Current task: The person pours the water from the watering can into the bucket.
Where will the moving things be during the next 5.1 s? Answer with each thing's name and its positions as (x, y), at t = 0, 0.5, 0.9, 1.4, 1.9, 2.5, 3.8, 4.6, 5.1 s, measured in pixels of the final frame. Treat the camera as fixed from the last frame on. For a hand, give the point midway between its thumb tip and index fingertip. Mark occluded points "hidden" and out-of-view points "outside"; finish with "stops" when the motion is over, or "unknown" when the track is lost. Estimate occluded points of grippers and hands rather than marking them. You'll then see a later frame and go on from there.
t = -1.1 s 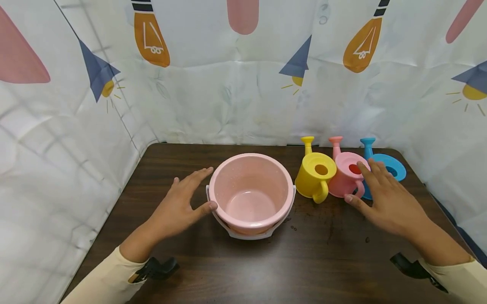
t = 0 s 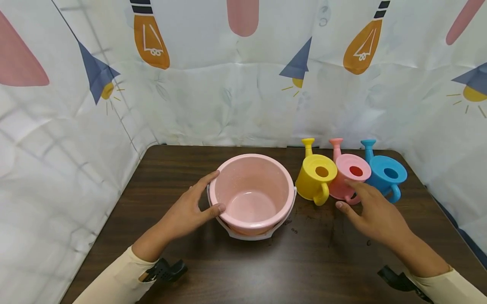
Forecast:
yellow watering can: (316, 177) (316, 177) (316, 177) (316, 177) (315, 176) (316, 179) (319, 175) (324, 172) (320, 174)
right hand: (337, 194) (326, 194) (321, 195) (317, 198) (317, 199) (322, 200) (343, 185) (355, 171) (352, 170)

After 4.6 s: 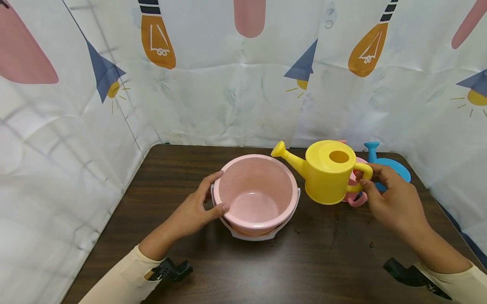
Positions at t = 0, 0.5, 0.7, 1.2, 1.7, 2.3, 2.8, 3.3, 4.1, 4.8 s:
yellow watering can: (329, 173) (325, 175) (323, 174) (318, 174) (313, 171) (310, 171) (309, 171) stops
right hand: (360, 173) (357, 171) (354, 169) (348, 165) (340, 158) (335, 153) (332, 155) (329, 154) stops

